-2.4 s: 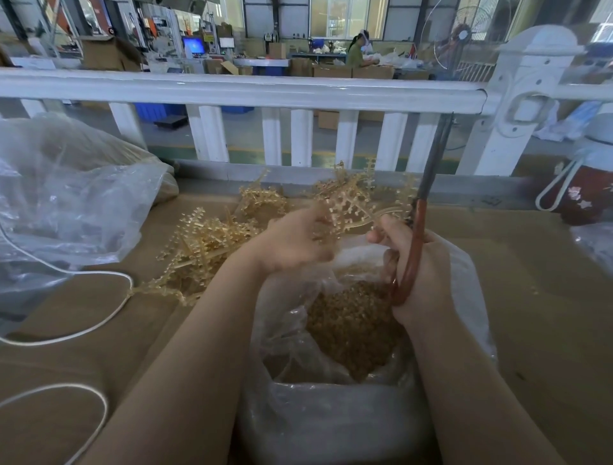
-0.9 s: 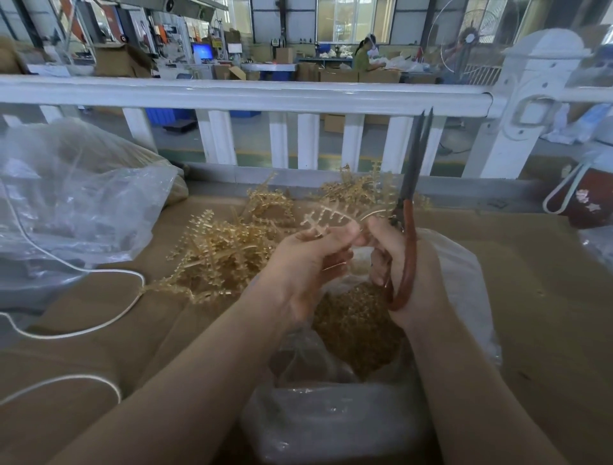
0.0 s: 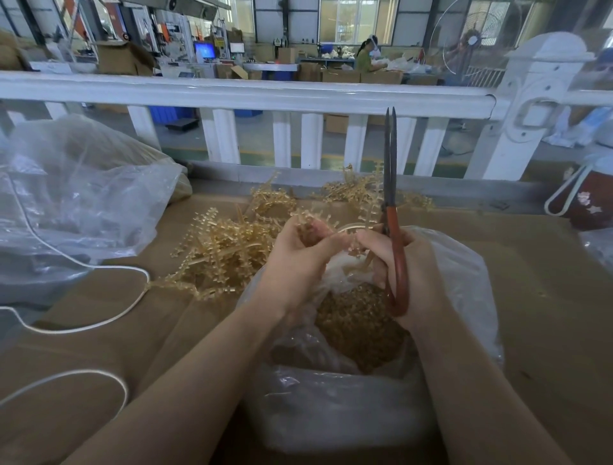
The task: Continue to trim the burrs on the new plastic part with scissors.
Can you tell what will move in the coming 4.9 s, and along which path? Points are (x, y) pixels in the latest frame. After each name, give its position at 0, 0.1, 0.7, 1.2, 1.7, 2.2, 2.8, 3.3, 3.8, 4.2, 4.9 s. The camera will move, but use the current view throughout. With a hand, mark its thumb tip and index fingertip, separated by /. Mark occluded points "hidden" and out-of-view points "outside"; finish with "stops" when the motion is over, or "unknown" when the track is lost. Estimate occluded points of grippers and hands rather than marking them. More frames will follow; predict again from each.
red-handled scissors: (390, 213) (390, 213) (383, 214) (380, 214) (379, 214) (381, 212) (356, 238) (351, 242) stops
amber branched plastic part: (335, 232) (337, 233) (332, 231) (323, 232) (326, 231) (315, 223) (286, 211) stops
left hand: (347, 238)/(332, 240) (358, 250)/(351, 254) (347, 251)/(348, 257) (347, 235)/(329, 256) (354, 250)/(342, 264) (340, 237)/(343, 239) (312, 218)/(315, 218) (308, 220)/(304, 223) (317, 224)/(313, 216) (314, 221)/(310, 219) (310, 215)/(313, 220)
right hand: (355, 234)/(356, 241) (355, 235)/(356, 240) (353, 235)/(353, 240) (353, 238)/(349, 241) (345, 245)/(351, 241) (351, 233)/(352, 242) (332, 264)/(355, 255) (328, 270)/(353, 254) (329, 265)/(356, 255) (328, 267)/(354, 256) (328, 265)/(350, 251)

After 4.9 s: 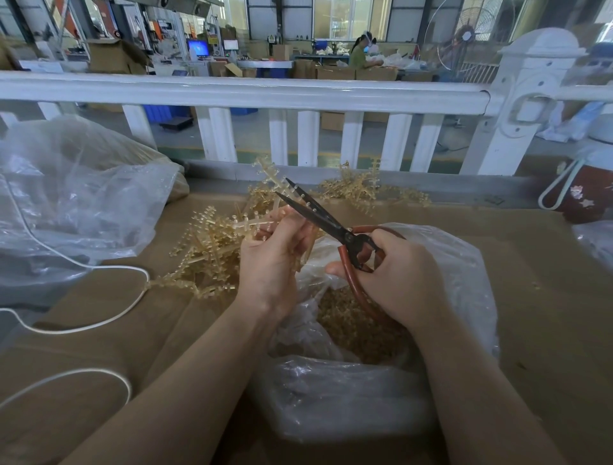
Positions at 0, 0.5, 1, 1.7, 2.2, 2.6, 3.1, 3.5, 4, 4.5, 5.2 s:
red-handled scissors: (348, 237) (348, 237) (349, 236) (348, 236) (348, 234) (347, 233) (365, 218) (368, 210) (387, 205) (369, 213) (348, 235)
amber branched plastic part: (283, 209) (284, 212) (285, 210) (285, 211) (286, 212) (285, 211) (317, 223) (326, 227) (343, 232) (340, 233) (307, 233)
left hand: (308, 212)/(312, 217) (314, 218)/(315, 216) (303, 210)/(315, 213) (302, 210)/(315, 210) (306, 212)/(314, 211) (307, 211)/(315, 210) (333, 226)/(334, 225) (340, 237)/(343, 234) (324, 216)/(347, 213) (344, 238)/(347, 241) (303, 216)/(305, 223)
right hand: (327, 261)/(349, 247) (326, 262)/(348, 246) (329, 259)/(347, 243) (327, 261)/(345, 249) (326, 260)/(351, 253) (328, 262)/(352, 258) (339, 235)/(345, 242) (336, 233)/(347, 230) (353, 229)/(357, 233) (342, 239)/(348, 242) (326, 261)/(346, 242)

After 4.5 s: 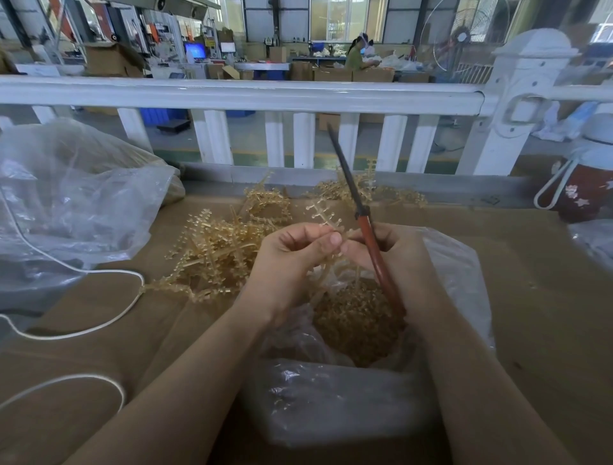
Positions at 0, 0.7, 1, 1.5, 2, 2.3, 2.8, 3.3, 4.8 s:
red-handled scissors: (363, 215) (342, 237) stops
amber branched plastic part: (333, 236) (301, 236) (300, 235) (301, 235) (300, 235) (305, 241) (306, 242) (299, 241) (302, 245)
left hand: (338, 241)/(341, 244) (296, 219)/(299, 225) (298, 217)/(300, 224) (299, 219)/(308, 222) (297, 214)/(304, 215) (303, 224)/(304, 228) (307, 225)/(311, 230) (293, 219)/(297, 223) (297, 219)/(304, 215)
right hand: (336, 242)/(341, 245) (320, 264)/(340, 245) (320, 264)/(343, 250) (319, 265)/(341, 256) (322, 265)/(348, 254) (321, 263)/(350, 255) (321, 264)/(344, 251) (321, 267)/(344, 257) (321, 265)/(347, 256)

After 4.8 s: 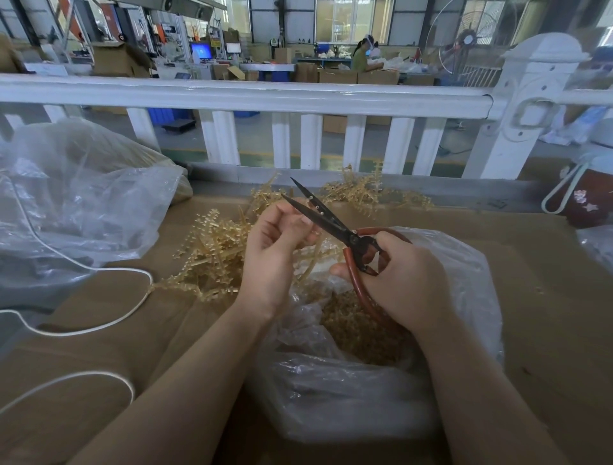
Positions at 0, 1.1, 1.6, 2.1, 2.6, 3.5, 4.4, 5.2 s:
red-handled scissors: (352, 239) (352, 238) (352, 237) (351, 237) (359, 228) (412, 207) (358, 230) (353, 236)
amber branched plastic part: (311, 245) (312, 246) (316, 248) (317, 247) (324, 250) (349, 216) (291, 207) (285, 205)
left hand: (307, 220)/(314, 216) (308, 217)/(315, 215) (314, 222)/(322, 218) (311, 220)/(319, 217) (311, 222)/(318, 224) (358, 262)/(356, 247) (315, 225)/(315, 230) (315, 216)/(312, 223)
right hand: (331, 265)/(355, 258) (331, 263)/(355, 259) (333, 264)/(352, 253) (332, 264)/(355, 258) (340, 246)/(359, 253) (381, 218)/(377, 238) (335, 255)/(348, 251) (333, 261)/(359, 265)

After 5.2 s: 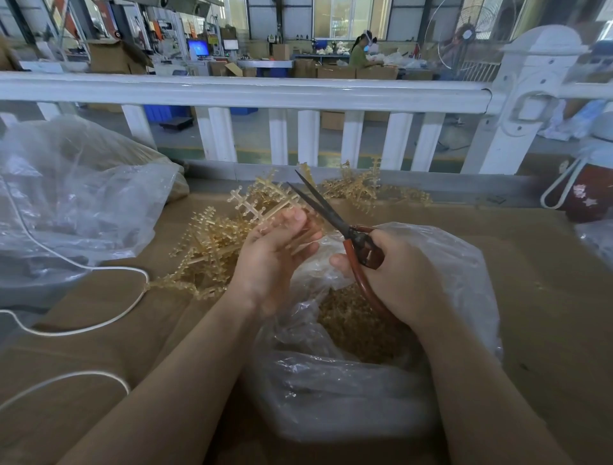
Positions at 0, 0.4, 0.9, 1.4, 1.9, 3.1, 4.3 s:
amber branched plastic part: (281, 201) (280, 196) (275, 197) (271, 197) (267, 197) (272, 200) (276, 196)
left hand: (310, 213)/(307, 219) (308, 213)/(318, 215) (306, 218)/(307, 218) (307, 218)/(306, 220) (302, 216)/(311, 218) (306, 220)/(314, 219) (295, 210)/(303, 213)
right hand: (330, 258)/(356, 262) (327, 262)/(346, 253) (328, 262)/(349, 251) (330, 261)/(362, 263) (327, 262)/(348, 255) (332, 258)/(358, 252) (331, 259)/(366, 264)

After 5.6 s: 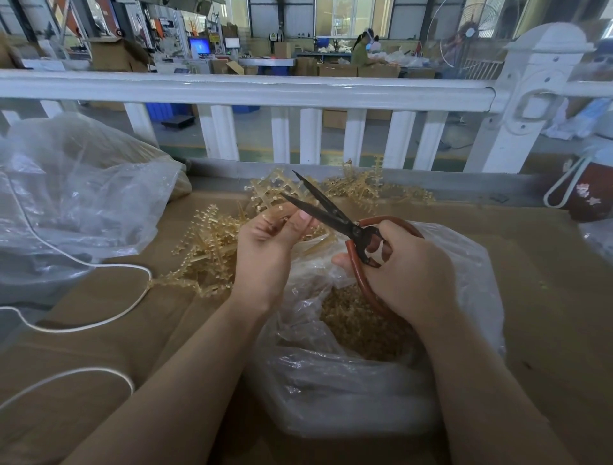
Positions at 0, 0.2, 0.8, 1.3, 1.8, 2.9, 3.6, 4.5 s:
red-handled scissors: (355, 231) (355, 232) (354, 234) (356, 232) (355, 231) (354, 231) (354, 232) (364, 220)
amber branched plastic part: (285, 200) (284, 201) (285, 196) (285, 196) (284, 196) (280, 195) (273, 200) (318, 235)
left hand: (310, 213)/(321, 208) (307, 214)/(315, 206) (303, 212)/(312, 216) (306, 213)/(313, 212) (306, 213)/(314, 212) (305, 213)/(311, 209) (299, 211)/(306, 217) (325, 228)/(329, 225)
right hand: (335, 255)/(366, 249) (334, 251)/(373, 254) (335, 253)/(357, 248) (337, 249)/(368, 251) (337, 250)/(368, 256) (334, 251)/(366, 252) (335, 255)/(363, 256) (350, 239)/(353, 246)

